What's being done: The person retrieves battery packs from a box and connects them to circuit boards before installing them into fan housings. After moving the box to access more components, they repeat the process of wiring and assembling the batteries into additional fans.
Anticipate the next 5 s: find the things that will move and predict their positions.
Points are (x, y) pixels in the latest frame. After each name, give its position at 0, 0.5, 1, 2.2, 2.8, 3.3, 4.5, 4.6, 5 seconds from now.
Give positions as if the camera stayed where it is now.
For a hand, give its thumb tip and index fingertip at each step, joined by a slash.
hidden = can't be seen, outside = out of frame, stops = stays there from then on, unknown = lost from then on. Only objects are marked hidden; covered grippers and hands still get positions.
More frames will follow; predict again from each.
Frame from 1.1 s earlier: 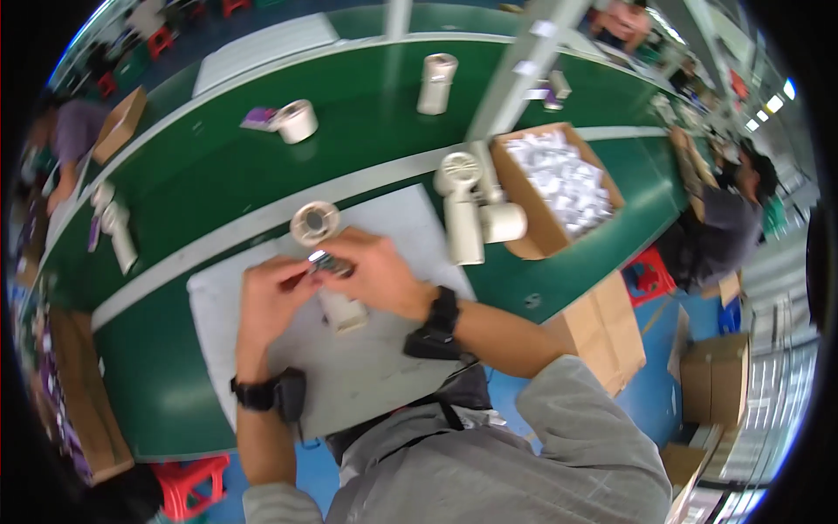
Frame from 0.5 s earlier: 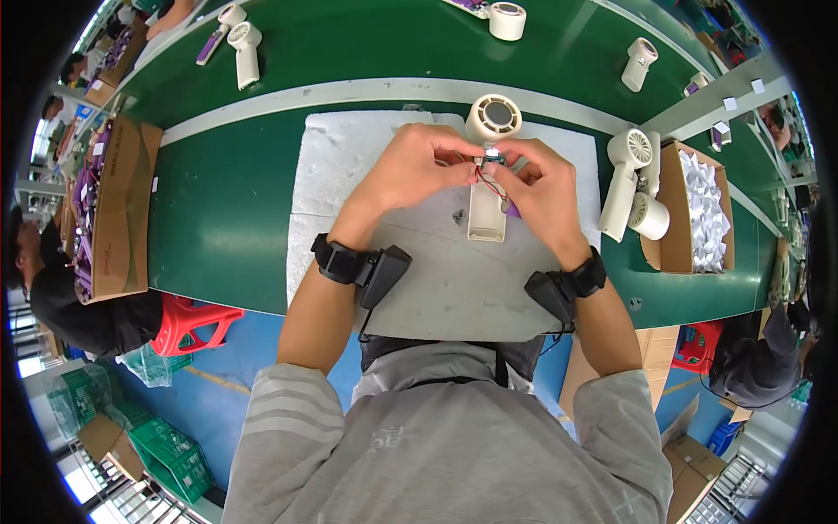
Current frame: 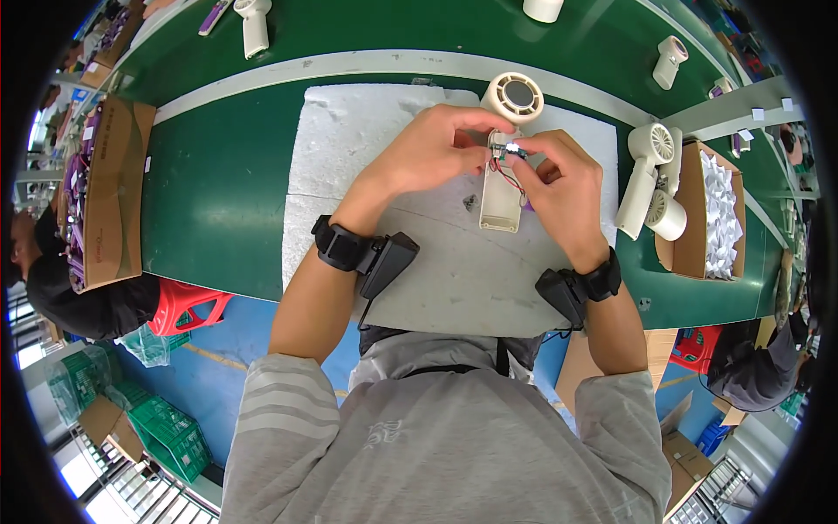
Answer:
purple battery pack: (528, 202) (528, 202) (528, 202) (528, 202) (538, 205) (545, 201) (511, 238) (510, 237) (493, 218)
small green circuit board: (508, 149) (512, 151) hidden hidden (533, 149) (525, 151) (522, 149) (523, 150) (533, 158)
left hand: (488, 157)/(512, 134) (494, 152)/(519, 134) (508, 152)/(531, 144) (562, 150)/(571, 136) (530, 166)/(541, 147) (518, 164)/(533, 146) (523, 165)/(535, 146) stops
right hand: (515, 161)/(519, 145) (521, 158)/(525, 142) (534, 154)/(543, 149) (602, 177)/(602, 169) (577, 194)/(581, 190) (589, 188)/(594, 190) (551, 270)/(539, 166) (540, 266)/(536, 169) (526, 240)/(533, 170)

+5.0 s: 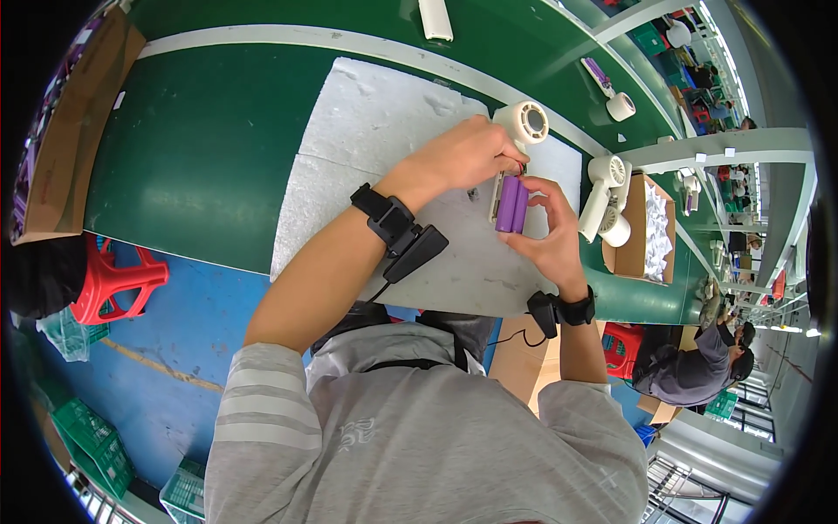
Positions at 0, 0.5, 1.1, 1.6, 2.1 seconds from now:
purple battery pack: (512, 204) (513, 196) (518, 192) stops
small green circuit board: (519, 168) (519, 167) (511, 162) (506, 156) (511, 161)
left hand: (512, 167)/(520, 161) (512, 164)/(521, 159) (505, 194)/(518, 163) (499, 192)/(515, 158) (497, 195)/(512, 160)
right hand: (505, 236)/(521, 177) (504, 232)/(514, 190) (502, 221)/(520, 173) (493, 216)/(514, 156) (494, 226)/(508, 173)

